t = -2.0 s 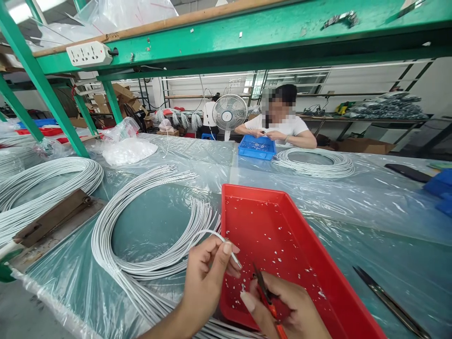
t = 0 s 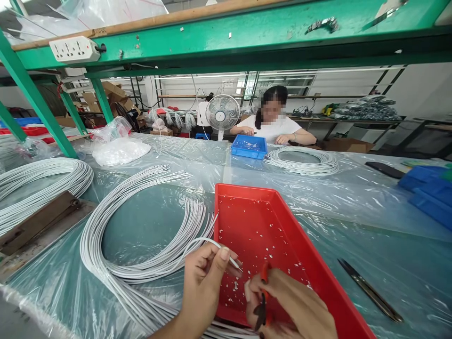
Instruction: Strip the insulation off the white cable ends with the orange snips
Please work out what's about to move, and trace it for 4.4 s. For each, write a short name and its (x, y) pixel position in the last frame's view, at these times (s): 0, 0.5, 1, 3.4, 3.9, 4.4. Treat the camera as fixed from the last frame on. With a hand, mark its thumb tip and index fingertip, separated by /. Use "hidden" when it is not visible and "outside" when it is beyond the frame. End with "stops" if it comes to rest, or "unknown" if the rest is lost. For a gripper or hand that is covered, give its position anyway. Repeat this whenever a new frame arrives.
orange-handled snips: (263, 301) (278, 280) (254, 300) hidden hidden hidden
single white cable: (206, 240) (208, 228) stops
left hand: (229, 248)/(238, 262) (221, 236)/(231, 256) (220, 235)/(222, 251) (223, 239)/(236, 247) stops
right hand: (258, 292)/(252, 297) (252, 269)/(261, 278) (229, 298)/(244, 316) unknown

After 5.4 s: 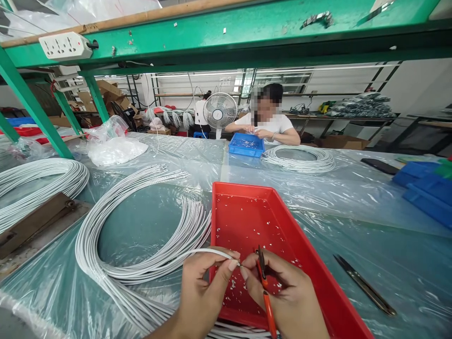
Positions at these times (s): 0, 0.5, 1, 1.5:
single white cable: (208, 250) (208, 257) (206, 253) (207, 260)
left hand: (233, 260)/(240, 264) (238, 266)/(247, 269) (235, 263)/(241, 265) (237, 270)/(247, 271)

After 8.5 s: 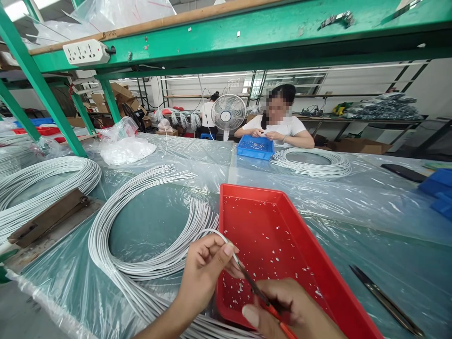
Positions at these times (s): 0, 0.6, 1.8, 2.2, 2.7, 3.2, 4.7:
orange-handled snips: hidden (281, 292) (277, 301) (274, 294) (298, 296) (299, 278) (292, 293)
single white cable: (214, 232) (217, 247) (219, 254) (220, 244) (248, 256) (248, 281) (231, 257)
left hand: (238, 243)/(239, 257) (247, 260)/(251, 267) (249, 266)/(255, 276) (244, 254)/(247, 270) (247, 279)/(258, 271) (261, 274)/(266, 282) (256, 267)/(276, 283)

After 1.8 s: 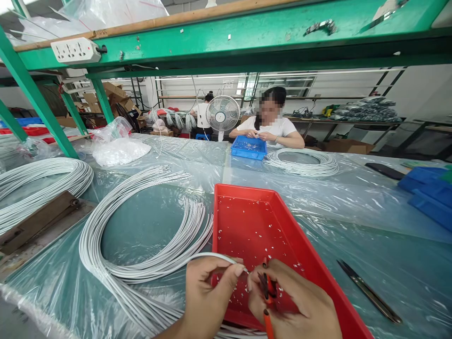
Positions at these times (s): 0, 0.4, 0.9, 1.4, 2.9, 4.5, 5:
orange-handled snips: (268, 298) (264, 292) (286, 292) (287, 274) (281, 289) hidden hidden
single white cable: (212, 254) (212, 244) (239, 255) (240, 279) (224, 256) (196, 230) (196, 228)
left hand: (241, 265)/(247, 274) (235, 254)/(238, 269) (239, 278)/(249, 269) (252, 272)/(257, 280) (248, 266)/(266, 280) (212, 236)/(223, 254) (211, 235)/(224, 254)
right hand: (258, 283)/(257, 293) (269, 286)/(246, 274) (298, 287)/(263, 271) (256, 271)/(251, 254) (257, 265)/(259, 271) unknown

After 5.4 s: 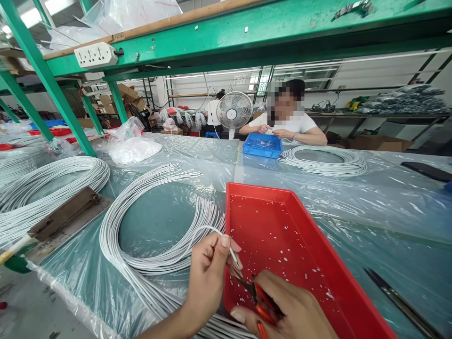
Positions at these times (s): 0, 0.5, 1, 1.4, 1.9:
orange-handled snips: hidden (289, 292) (289, 292) (285, 296) (285, 300)
single white cable: (211, 228) (221, 258) (221, 273) stops
left hand: (229, 235)/(243, 252) (242, 262)/(261, 272) (245, 275)/(270, 272) (248, 273)/(272, 278) (251, 274)/(271, 281)

